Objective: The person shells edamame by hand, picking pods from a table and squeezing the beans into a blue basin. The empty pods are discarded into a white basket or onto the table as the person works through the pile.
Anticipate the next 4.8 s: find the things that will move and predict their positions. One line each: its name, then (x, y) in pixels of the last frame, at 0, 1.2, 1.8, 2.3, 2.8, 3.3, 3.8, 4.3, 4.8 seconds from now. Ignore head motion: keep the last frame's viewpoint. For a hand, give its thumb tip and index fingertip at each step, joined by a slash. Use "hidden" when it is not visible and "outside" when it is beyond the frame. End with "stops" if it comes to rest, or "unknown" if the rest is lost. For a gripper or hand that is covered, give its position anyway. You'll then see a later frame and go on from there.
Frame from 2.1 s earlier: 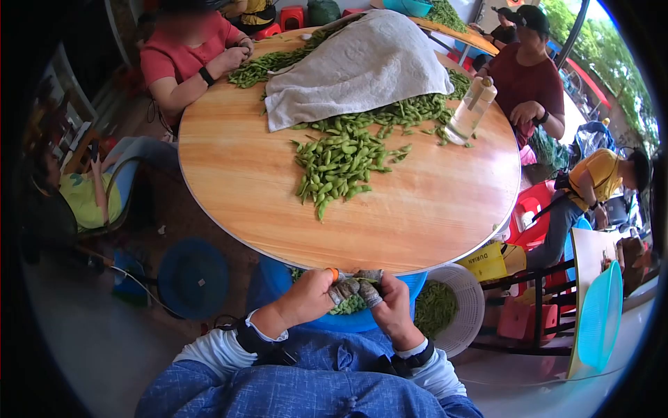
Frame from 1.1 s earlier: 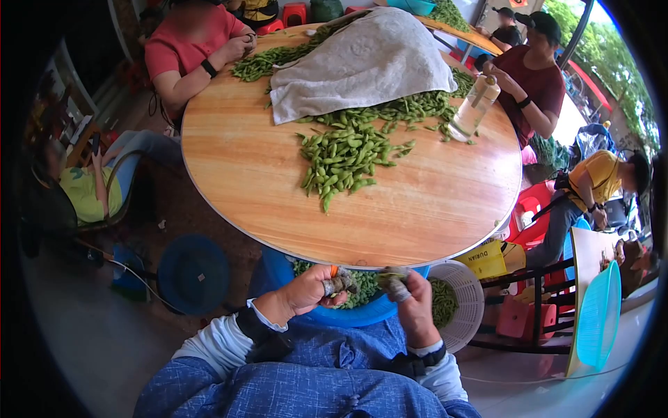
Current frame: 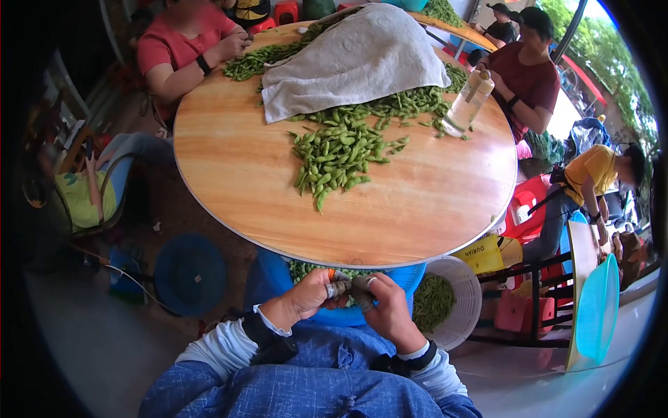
green edamame pod: hidden hidden (364, 246) (361, 259) (361, 277) (363, 274) (358, 268) (355, 269) (352, 275)
left hand: (349, 284)/(349, 289) (365, 187)/(363, 181) (361, 250)/(361, 233) (355, 274)/(355, 271) (354, 295)/(362, 272) (341, 291)/(355, 268) (339, 287)/(348, 270) (350, 283)/(356, 265) (342, 264)/(353, 283)
right hand: (358, 296)/(357, 286) (446, 294)/(447, 288) (362, 263)/(357, 244) (380, 268)/(381, 249) (373, 273)/(361, 266) (372, 280)/(363, 279) (365, 276)/(363, 271) (364, 279)/(353, 271) (361, 283)/(354, 276)

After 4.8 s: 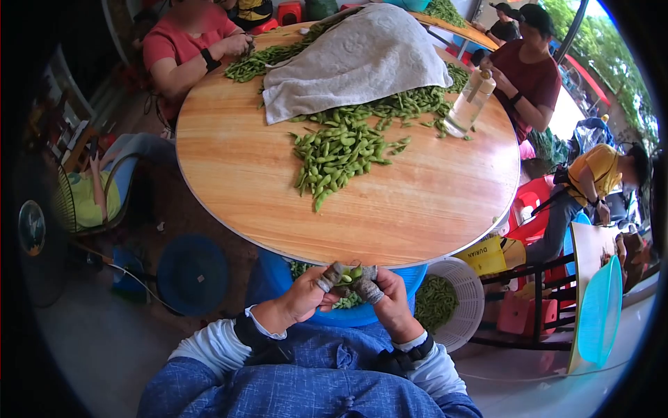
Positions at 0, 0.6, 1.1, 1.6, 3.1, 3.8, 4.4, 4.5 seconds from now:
left hand: (340, 265)/(351, 284) (336, 275)/(342, 279) (336, 286)/(344, 278) (330, 280)/(336, 281) (328, 287)/(331, 280) (324, 285)/(334, 276) (322, 322)/(316, 322) (321, 326)/(315, 326)
right hand: (359, 284)/(352, 277) (352, 292)/(353, 284) (352, 288)/(347, 285) (426, 281)/(422, 282) (349, 295)/(348, 293) (345, 297)/(344, 290) (462, 298)/(460, 296) (469, 297)/(467, 295)

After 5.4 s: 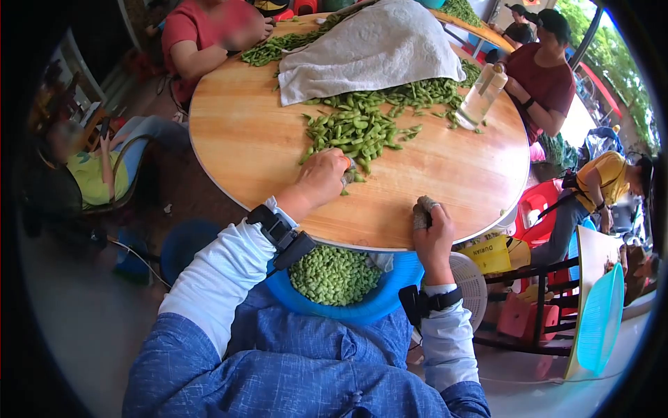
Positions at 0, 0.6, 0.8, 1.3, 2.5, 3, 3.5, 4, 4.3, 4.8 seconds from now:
green edamame pod: hidden (343, 210) (343, 230) (342, 262) (343, 264) (337, 263) (353, 266) (354, 258) stops
left hand: (347, 171)/(345, 169) (337, 215)/(346, 192) (340, 235)/(340, 209) (340, 270)/(340, 259) (328, 272)/(330, 261) (332, 264)/(333, 259) (326, 270)/(332, 261) (343, 268)/(343, 275) (342, 272)/(344, 276) (344, 276)/(344, 283)
right hand: (420, 210)/(423, 202) (424, 210)/(425, 200) (424, 210)/(424, 200) (350, 272)/(344, 259) (352, 264)/(346, 263) (339, 274)/(340, 270) (361, 267)/(357, 267) (362, 266)/(353, 266) (360, 267)/(352, 266) (356, 269)/(351, 269)

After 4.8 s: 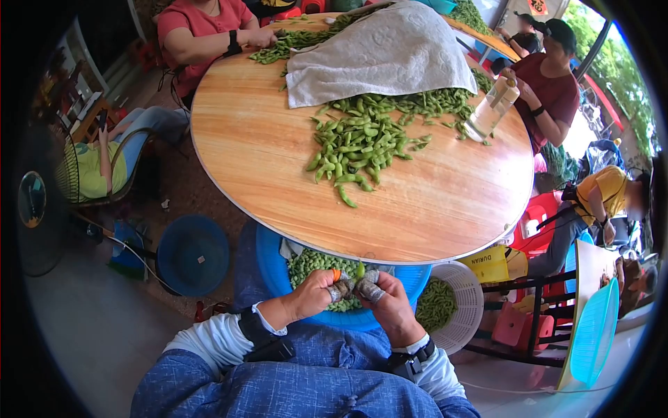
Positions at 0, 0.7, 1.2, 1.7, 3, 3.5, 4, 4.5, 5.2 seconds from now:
green edamame pod: (359, 273) (351, 275) (413, 287) hidden hidden hidden hidden hidden hidden
curved green edamame pod: (345, 196) (345, 196) (345, 196) (349, 202) (370, 266) (369, 268) (363, 273) (356, 281) hidden
left hand: (350, 288)/(350, 295) (342, 280)/(344, 281) (329, 300)/(326, 290) (340, 196)/(338, 195) (360, 281)/(366, 263) (354, 281)/(367, 259) (360, 289)/(363, 280) (350, 286)/(352, 292) (362, 188)/(363, 185)
right hand: (362, 282)/(358, 282) (353, 287)/(353, 285) (416, 290)/(412, 287) (427, 291)/(426, 283) (375, 273)/(368, 270) (374, 278)/(368, 269) (368, 284)/(362, 272) (364, 287)/(357, 280) (447, 295)/(446, 290)

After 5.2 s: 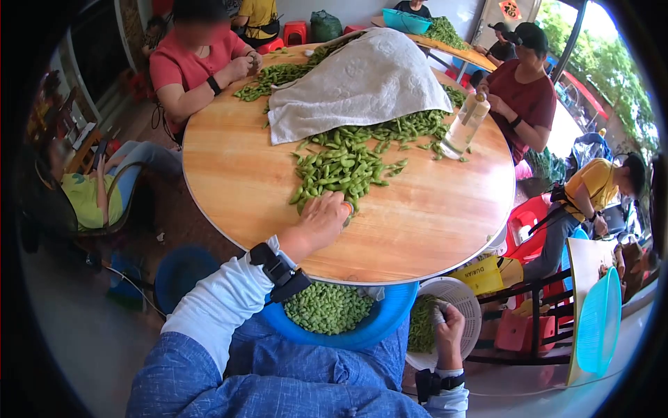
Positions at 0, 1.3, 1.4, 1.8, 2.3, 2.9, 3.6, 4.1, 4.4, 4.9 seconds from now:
left hand: (341, 216)/(341, 214) (328, 299)/(330, 295) (330, 300)/(330, 296) (334, 302)/(335, 297) (330, 299)/(333, 288) (327, 307)/(329, 305) (326, 303)/(327, 308) (319, 316)/(319, 312) (332, 241)/(336, 229) (318, 237)/(316, 226)
right hand: (433, 309)/(431, 305) (341, 304)/(335, 297) (343, 306)/(337, 301) (341, 303)/(338, 296) (340, 301)/(336, 290) (336, 309)/(336, 306) (337, 306)/(336, 307) (351, 302)/(350, 297) (447, 312)/(447, 304) (418, 306)/(418, 298)

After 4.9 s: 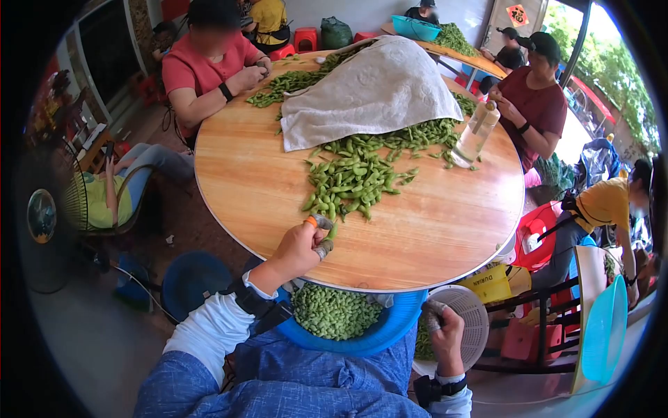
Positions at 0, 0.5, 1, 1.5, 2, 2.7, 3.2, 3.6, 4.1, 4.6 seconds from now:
green edamame pod: (331, 232) (349, 293) (356, 302) (357, 304) (351, 303) (340, 299) (347, 308) (337, 309) hidden hidden
left hand: (330, 244)/(328, 233) (338, 302)/(345, 290) (347, 311)/(350, 303) (342, 311)/(344, 304) (340, 312)/(342, 306) (325, 285)/(335, 306) (340, 310)/(339, 309) (329, 308)/(335, 310) (318, 296)/(318, 287) (324, 210)/(333, 207)
right hand: (427, 313)/(427, 306) (360, 301)/(350, 298) (366, 306)/(356, 306) (363, 310)/(355, 311) (357, 309)/(350, 304) (351, 307)/(342, 300) (348, 317)/(345, 313) (344, 316)/(346, 312) (477, 303)/(480, 297) (328, 254)/(325, 247)

